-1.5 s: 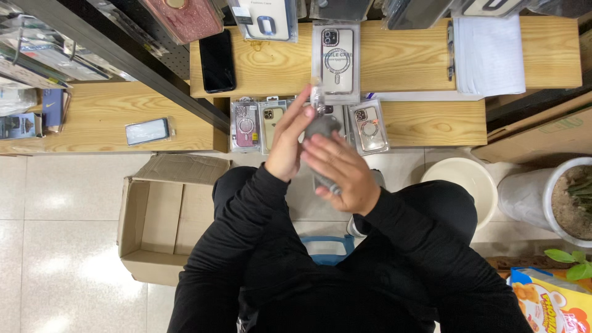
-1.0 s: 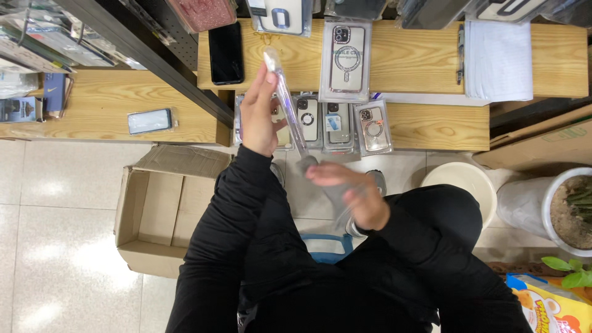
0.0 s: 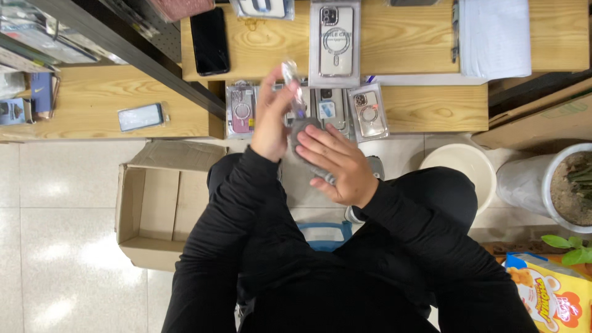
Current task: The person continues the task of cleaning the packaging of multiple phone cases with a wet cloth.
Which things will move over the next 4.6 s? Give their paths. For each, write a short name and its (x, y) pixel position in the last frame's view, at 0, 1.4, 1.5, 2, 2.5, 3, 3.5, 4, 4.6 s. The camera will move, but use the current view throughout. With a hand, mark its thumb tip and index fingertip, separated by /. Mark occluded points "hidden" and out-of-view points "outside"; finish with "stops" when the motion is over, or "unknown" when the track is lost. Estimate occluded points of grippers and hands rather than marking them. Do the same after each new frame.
gray cleaning cloth: (308, 148) (310, 141) (304, 147) (340, 149) (337, 123) (332, 151) (340, 145) (363, 117) (336, 151)
packaged pink-rimmed phone case: (296, 104) (297, 98) (286, 98) (256, 88) (279, 103) (268, 98) (260, 104) (301, 134) (265, 128)
left hand: (295, 84)/(282, 68) (300, 88)/(287, 70) (274, 79)/(270, 73) (207, 67)/(245, 73) (217, 86)/(259, 74) (209, 114)/(230, 77) (236, 158)/(211, 73) (288, 197)/(244, 92) (283, 193)/(204, 93)
right hand: (310, 188)/(296, 153) (312, 189)/(298, 151) (307, 195)/(293, 159) (361, 155)/(350, 135) (343, 169)/(336, 119) (352, 160)/(335, 122) (380, 139)/(353, 118) (393, 113)/(357, 91) (372, 133)/(339, 120)

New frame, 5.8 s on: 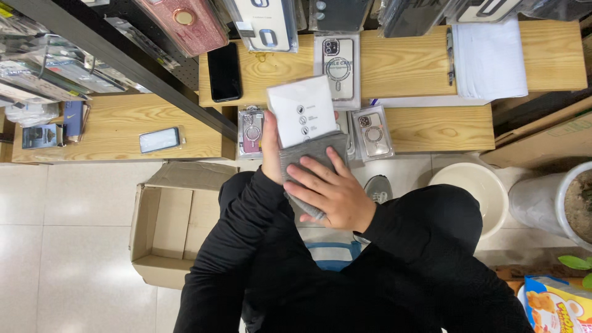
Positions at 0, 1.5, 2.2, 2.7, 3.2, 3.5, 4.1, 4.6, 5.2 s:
gray cleaning cloth: (314, 166) (324, 148) (361, 141) (332, 138) (310, 190) (333, 184) (353, 130) (340, 147) (345, 125)
packaged pink-rimmed phone case: (305, 130) (327, 160) (308, 141) (330, 174) (294, 131) (279, 121) (346, 153) (302, 133) (334, 175)
left hand: (267, 121)/(306, 105) (295, 124)/(331, 100) (279, 119)/(299, 87) (305, 122)/(333, 106) (250, 105)/(283, 82) (234, 113)/(255, 74) (354, 198)/(340, 112) (272, 153)/(282, 89) (308, 136)/(338, 125)
right hand: (298, 223)/(282, 190) (306, 200)/(294, 162) (401, 149)/(370, 121) (315, 188)/(307, 144) (304, 233)/(284, 206) (353, 177)/(324, 161) (372, 150)/(361, 100) (342, 147)/(337, 122) (320, 174)/(328, 114)

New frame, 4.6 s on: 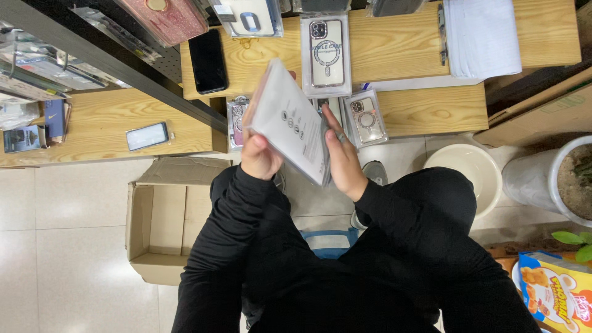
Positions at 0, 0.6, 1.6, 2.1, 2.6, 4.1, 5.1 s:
gray cleaning cloth: (331, 134) (335, 111) (297, 175) (348, 157) (325, 139) (307, 117) (347, 101)
packaged pink-rimmed phone case: (290, 122) (326, 163) (277, 120) (268, 109) (276, 120) (325, 157) (307, 116)
left hand: (259, 145)/(267, 75) (298, 125)/(328, 111) (230, 91)/(274, 72) (215, 89)/(250, 71) (232, 100)/(264, 82) (307, 140)/(312, 112) (277, 92)/(288, 57)
right hand: (333, 135)/(327, 109) (311, 164)/(316, 100) (295, 226)/(272, 194) (381, 150)/(369, 141) (322, 188)/(312, 151) (313, 158)/(305, 98) (378, 119)/(351, 87)

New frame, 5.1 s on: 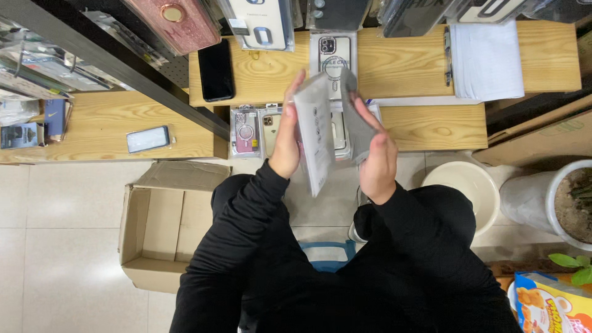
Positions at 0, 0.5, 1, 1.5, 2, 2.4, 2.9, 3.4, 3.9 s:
gray cleaning cloth: (356, 120) (333, 131) (307, 170) (348, 164) (356, 138) (328, 160) (354, 134) (321, 151) (333, 182)
packaged pink-rimmed phone case: (314, 132) (327, 161) (288, 119) (285, 125) (332, 141) (263, 109) (307, 110) (287, 111) (281, 110)
left hand: (287, 108)/(298, 74) (311, 117)/(340, 93) (244, 90)/(282, 70) (230, 98)/(276, 64) (308, 141)/(325, 90) (206, 114)/(220, 66) (338, 138)/(279, 70) (281, 88)/(254, 79) (237, 92)/(250, 66)
right hand: (387, 140)/(360, 106) (301, 201)/(295, 147) (303, 221)/(280, 194) (377, 134)/(350, 129) (354, 146)/(359, 111) (337, 157)/(323, 137) (378, 142)/(371, 112) (321, 170)/(317, 142) (337, 159)/(335, 147)

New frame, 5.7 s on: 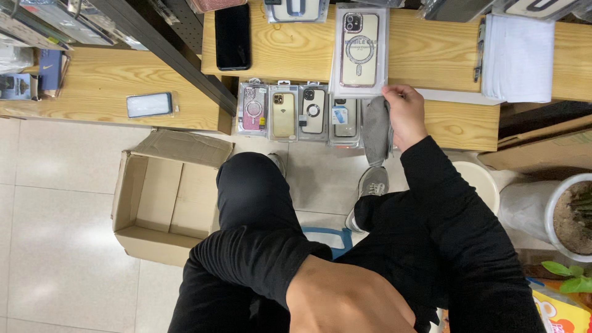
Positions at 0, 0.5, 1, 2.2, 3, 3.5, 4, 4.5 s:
gray cleaning cloth: (376, 130) (370, 127) (371, 128) (393, 128) (415, 117) (471, 115) (551, 86) (446, 71)
packaged pink-rimmed phone case: (360, 51) (363, 47) (362, 46) (371, 37) stops
packaged gold-rimmed phone case: (388, 118) (388, 118) (388, 118) (388, 118) (388, 118) (388, 118) (432, 130) (377, 79)
right hand: (384, 93)/(385, 94) (386, 89)/(387, 90) (382, 89)/(380, 89) (399, 114)/(402, 83) (451, 112)/(446, 113) (521, 97)/(501, 110) (565, 97)/(547, 96) (424, 73)/(415, 68)

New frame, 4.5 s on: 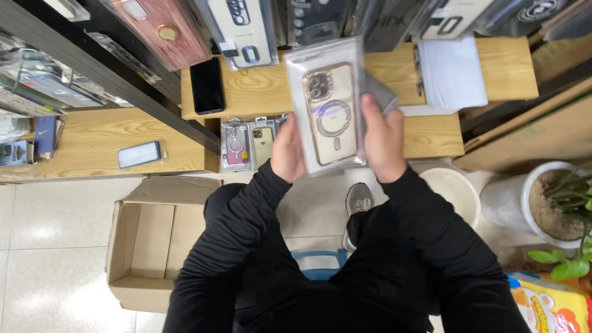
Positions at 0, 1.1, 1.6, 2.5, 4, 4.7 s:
gray cleaning cloth: (377, 94) (310, 132) (308, 139) (332, 158) (337, 151) (354, 136)
packaged gold-rimmed phone case: (327, 107) (310, 165) (312, 168) (303, 124) (291, 118) (325, 151)
left hand: (304, 120)/(328, 102) (281, 130)/(317, 110) (282, 123)/(316, 112) (320, 165)/(281, 92) (317, 151)/(275, 92) (342, 184)/(320, 121)
right hand: (359, 98)/(353, 94) (298, 190)/(292, 141) (293, 191)/(286, 144) (356, 167)/(324, 125) (373, 141)/(333, 128) (388, 130)/(346, 103)

